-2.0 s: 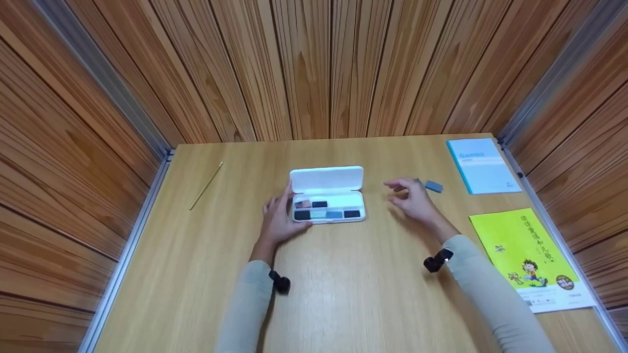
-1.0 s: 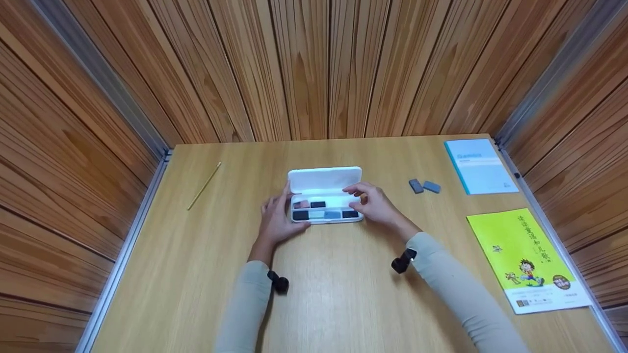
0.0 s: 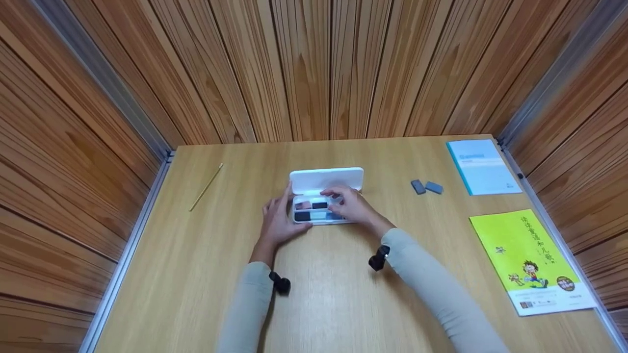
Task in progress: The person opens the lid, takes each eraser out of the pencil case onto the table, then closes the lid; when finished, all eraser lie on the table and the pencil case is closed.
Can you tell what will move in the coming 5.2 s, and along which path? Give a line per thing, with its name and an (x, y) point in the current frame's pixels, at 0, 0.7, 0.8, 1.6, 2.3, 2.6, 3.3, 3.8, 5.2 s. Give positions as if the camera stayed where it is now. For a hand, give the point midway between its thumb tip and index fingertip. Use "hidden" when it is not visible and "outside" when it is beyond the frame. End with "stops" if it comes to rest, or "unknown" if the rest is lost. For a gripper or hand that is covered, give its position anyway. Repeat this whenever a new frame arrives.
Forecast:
black eraser: (320, 205) (320, 205) (320, 205) (320, 205) (323, 201) (323, 201) (326, 196) (342, 194) (391, 184)
right hand: (329, 200) (323, 203) (322, 203) (319, 208) (325, 204) (325, 204) (328, 198) (343, 197) (391, 185)

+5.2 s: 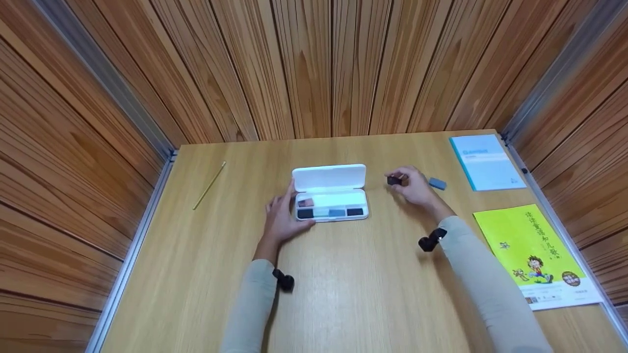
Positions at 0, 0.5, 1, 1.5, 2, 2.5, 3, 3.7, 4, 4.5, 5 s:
right hand: (394, 182) (390, 177) (386, 179) (386, 181) (387, 181) (385, 188) (369, 194) (341, 199) (333, 199) (319, 200) (310, 201)

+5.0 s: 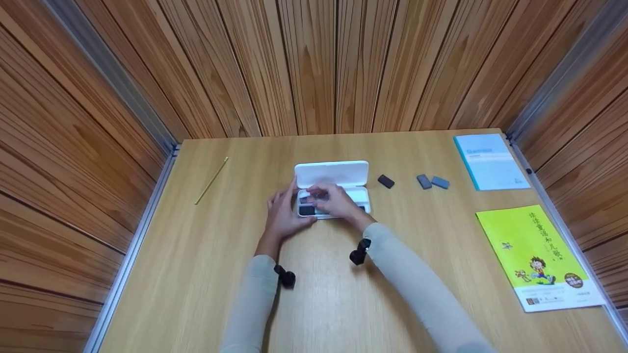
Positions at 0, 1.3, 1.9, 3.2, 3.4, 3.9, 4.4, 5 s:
pink eraser: (307, 200) (309, 199) (312, 197) (327, 186) (333, 185) (353, 184) (381, 183) (402, 181)
right hand: (313, 197) (308, 201) (313, 201) (327, 187) (333, 187) (353, 186) (381, 184) (401, 182)

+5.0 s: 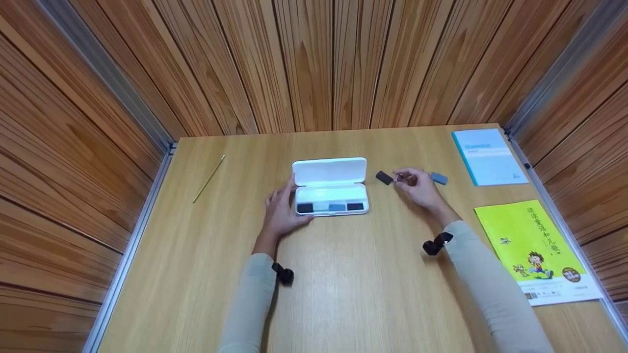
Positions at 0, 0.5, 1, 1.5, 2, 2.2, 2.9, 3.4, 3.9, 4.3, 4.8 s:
right hand: (399, 178) (401, 173) (403, 175) (402, 175) (404, 177) (402, 179) (386, 192) (370, 198) (359, 202) stops

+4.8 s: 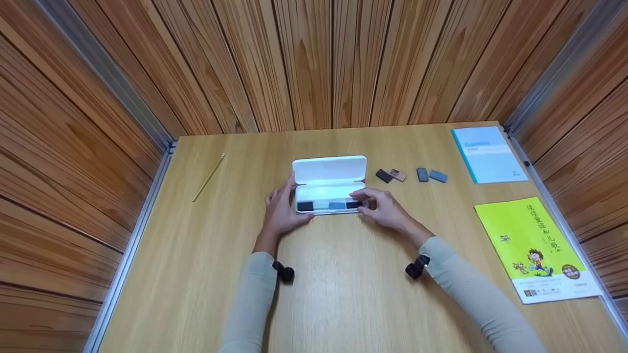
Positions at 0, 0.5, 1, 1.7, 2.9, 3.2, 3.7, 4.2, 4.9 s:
black eraser: (354, 205) (355, 205) (356, 205) (357, 206) (361, 199) (364, 198) (376, 193) (396, 188) (421, 187)
right hand: (358, 203) (355, 206) (354, 206) (353, 209) (361, 200) (364, 200) (376, 194) (397, 189) (422, 187)

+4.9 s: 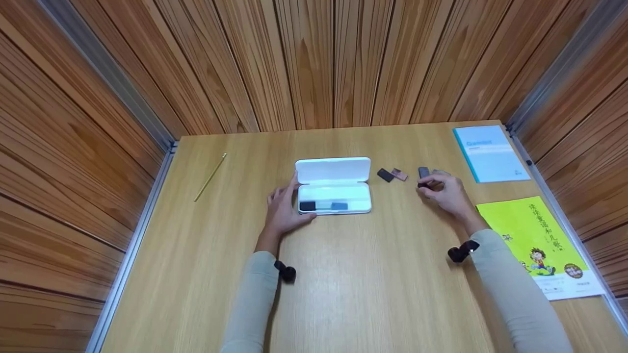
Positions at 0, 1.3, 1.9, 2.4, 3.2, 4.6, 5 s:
right hand: (423, 187) (412, 195) (385, 202) (364, 202) (342, 206) (335, 207) (333, 210)

